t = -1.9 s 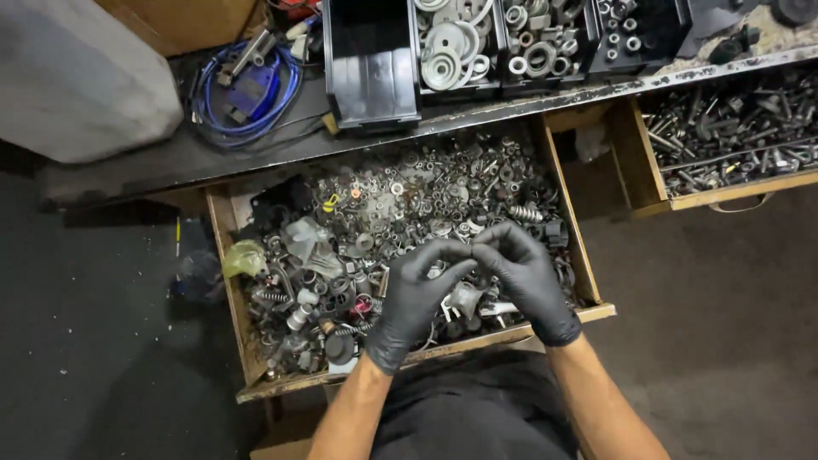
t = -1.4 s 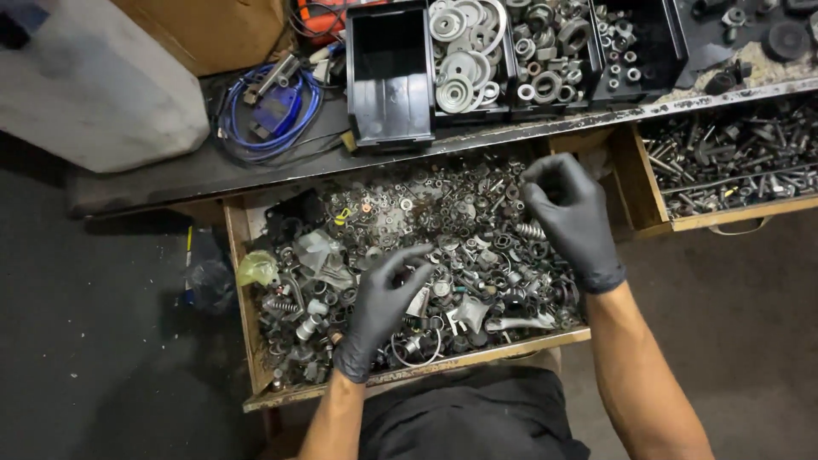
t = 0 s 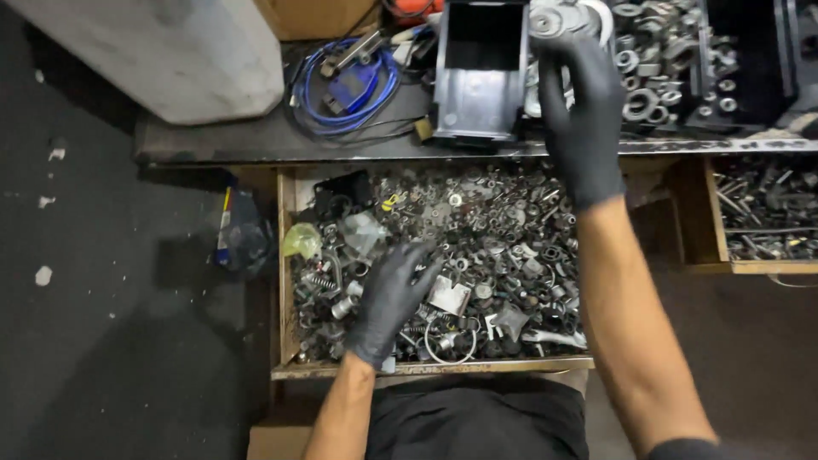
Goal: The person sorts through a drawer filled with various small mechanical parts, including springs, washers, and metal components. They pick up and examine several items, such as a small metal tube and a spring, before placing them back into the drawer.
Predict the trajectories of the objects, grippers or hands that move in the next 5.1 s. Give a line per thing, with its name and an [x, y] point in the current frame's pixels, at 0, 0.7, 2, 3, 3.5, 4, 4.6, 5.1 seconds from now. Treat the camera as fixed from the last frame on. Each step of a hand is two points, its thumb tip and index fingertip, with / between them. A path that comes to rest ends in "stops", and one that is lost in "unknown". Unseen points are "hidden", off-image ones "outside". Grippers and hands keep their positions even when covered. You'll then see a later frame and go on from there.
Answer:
small metal tube: hidden hidden [464, 234] [552, 263] [705, 218] [687, 219] hidden hidden
left hand: [442, 268]/[436, 241] [447, 273]/[418, 250] [425, 277]/[399, 257] [491, 287]/[492, 260] [481, 300]/[490, 265] [464, 311]/[466, 271] [478, 302]/[481, 268] [500, 307]/[497, 278]
right hand: [549, 68]/[537, 57] [431, 246]/[415, 218] [467, 234]/[457, 221] [556, 269]/[564, 263] [712, 204]/[721, 203] [699, 212]/[705, 196] [797, 149]/[796, 138] [719, 200]/[722, 175]

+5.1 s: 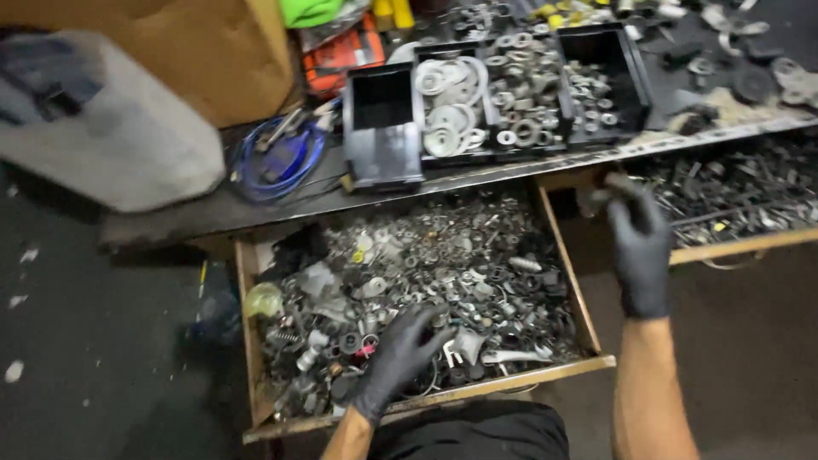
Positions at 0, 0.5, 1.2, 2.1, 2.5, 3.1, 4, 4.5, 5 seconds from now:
left hand: [452, 332]/[447, 305] [449, 331]/[426, 287] [425, 308]/[416, 291] [404, 287]/[401, 282] [445, 284]/[442, 275] [443, 276]/[443, 269] [449, 294]/[454, 273] [419, 267]/[413, 268] [439, 227]/[438, 218]
right hand: [613, 201]/[608, 180] [429, 254]/[429, 245] [491, 257]/[482, 238] [498, 258]/[481, 245] [504, 255]/[491, 247] [505, 257]/[491, 249] [603, 156]/[600, 151] [568, 200]/[564, 181] [493, 246]/[484, 230]

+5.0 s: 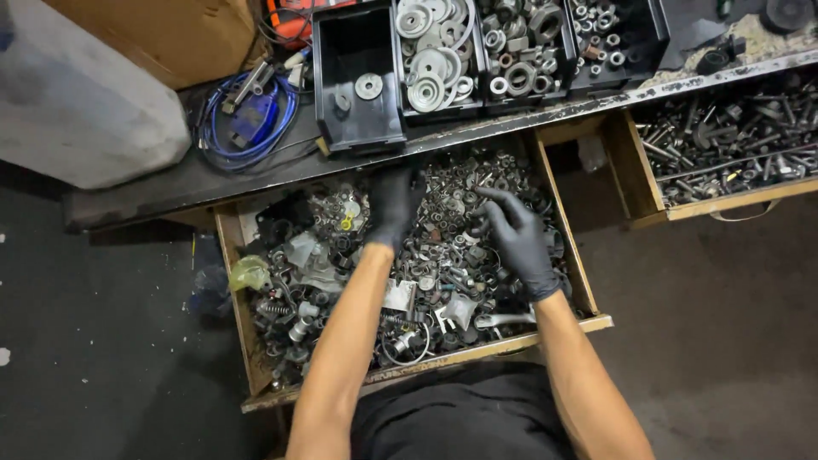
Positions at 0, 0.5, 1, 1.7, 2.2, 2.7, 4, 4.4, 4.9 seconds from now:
small silver nut: hidden hidden hidden hidden hidden hidden [488, 247] [499, 243] [516, 246]
left hand: [431, 186]/[430, 176] [459, 256]/[458, 240] [413, 218]/[409, 206] [439, 190]/[442, 190] [425, 219]/[434, 203] [414, 228]/[416, 226] [423, 231]/[419, 223] [412, 213]/[412, 208] [407, 208]/[408, 206]
right hand: [487, 205]/[477, 189] [453, 243]/[453, 230] [533, 218]/[525, 200] [562, 189]/[551, 163] [485, 221]/[473, 203] [456, 229]/[462, 226] [496, 230]/[472, 215] [510, 221]/[488, 210] [526, 226]/[507, 218]

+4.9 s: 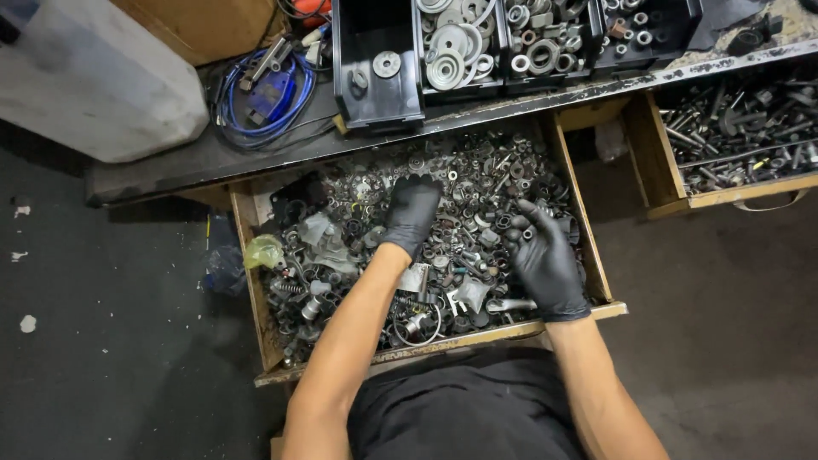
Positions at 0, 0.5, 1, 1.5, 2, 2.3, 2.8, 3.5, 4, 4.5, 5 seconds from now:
small silver nut: [528, 234] [523, 234] [516, 219] hidden hidden hidden hidden hidden hidden hidden hidden
left hand: [418, 195]/[419, 194] [453, 205]/[448, 198] [519, 233]/[524, 199] [472, 262]/[474, 241] [445, 251]/[437, 221] [447, 258]/[430, 230] [420, 211]/[412, 224] [423, 176]/[412, 180] [374, 175]/[371, 173] [447, 229]/[446, 221] [394, 158]/[395, 166]
right hand: [539, 213]/[519, 206] [558, 204]/[515, 201] [566, 201]/[516, 193] [656, 110]/[633, 115] [635, 95]/[623, 75] [461, 193]/[452, 182] [422, 194]/[416, 178] [438, 213]/[440, 208] [432, 212]/[435, 203] [480, 196]/[459, 207] [509, 189]/[489, 205]

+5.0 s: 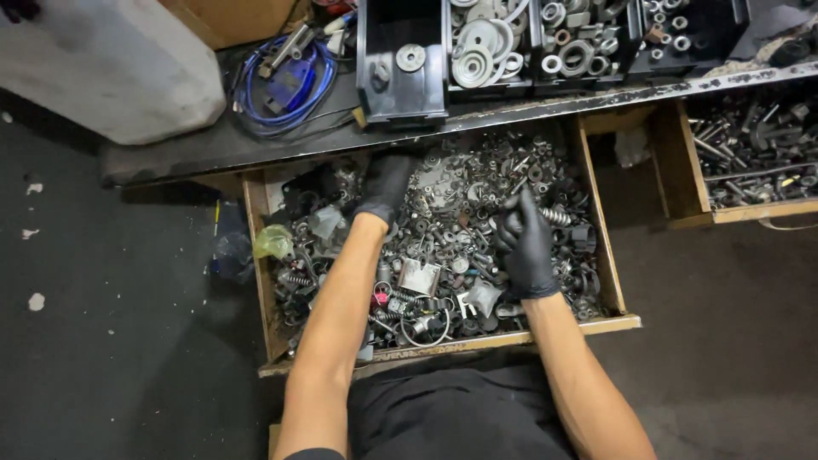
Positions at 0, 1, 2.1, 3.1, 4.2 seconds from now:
left hand: [410, 151]/[410, 159] [364, 173]/[363, 171] [377, 201]/[374, 199] [450, 198]/[447, 192] [452, 169]/[447, 170]
right hand: [527, 189]/[505, 205] [435, 181]/[436, 182] [475, 173]/[465, 193] [489, 179]/[458, 179] [486, 166]/[471, 171]

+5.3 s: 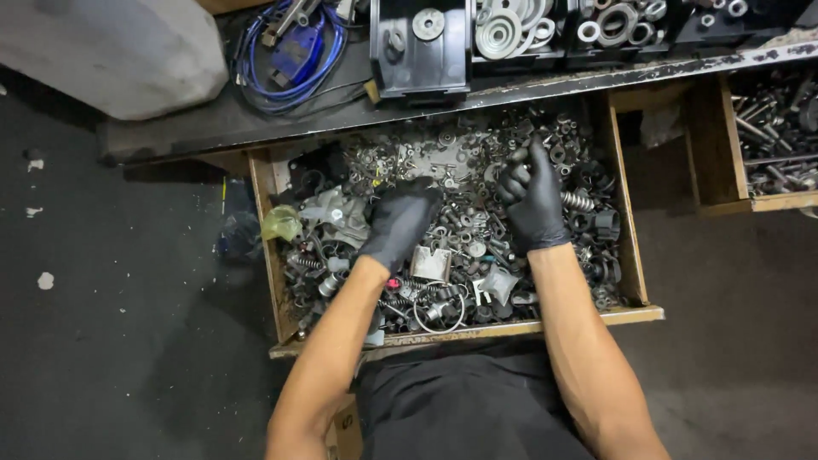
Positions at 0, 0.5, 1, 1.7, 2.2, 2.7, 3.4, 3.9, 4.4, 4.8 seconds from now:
handful of small metal nuts: [523, 171] [518, 170] [515, 174] [507, 174] [494, 181] [480, 188] hidden hidden hidden hidden
left hand: [439, 211]/[433, 206] [434, 202]/[432, 206] [432, 209]/[411, 179] [364, 163]/[361, 168] [413, 191]/[412, 171] [398, 177]/[394, 177] [452, 201]/[415, 174] [477, 245]/[467, 215] [385, 176]/[380, 176] [370, 168]/[368, 178]
right hand: [536, 136]/[516, 157] [531, 140]/[511, 158] [521, 143]/[503, 155] [515, 146]/[494, 157] [472, 168]/[456, 179] [491, 159]/[464, 163] [492, 162]/[479, 173] [485, 164]/[474, 171] [498, 157]/[485, 169] [496, 158]/[482, 169]

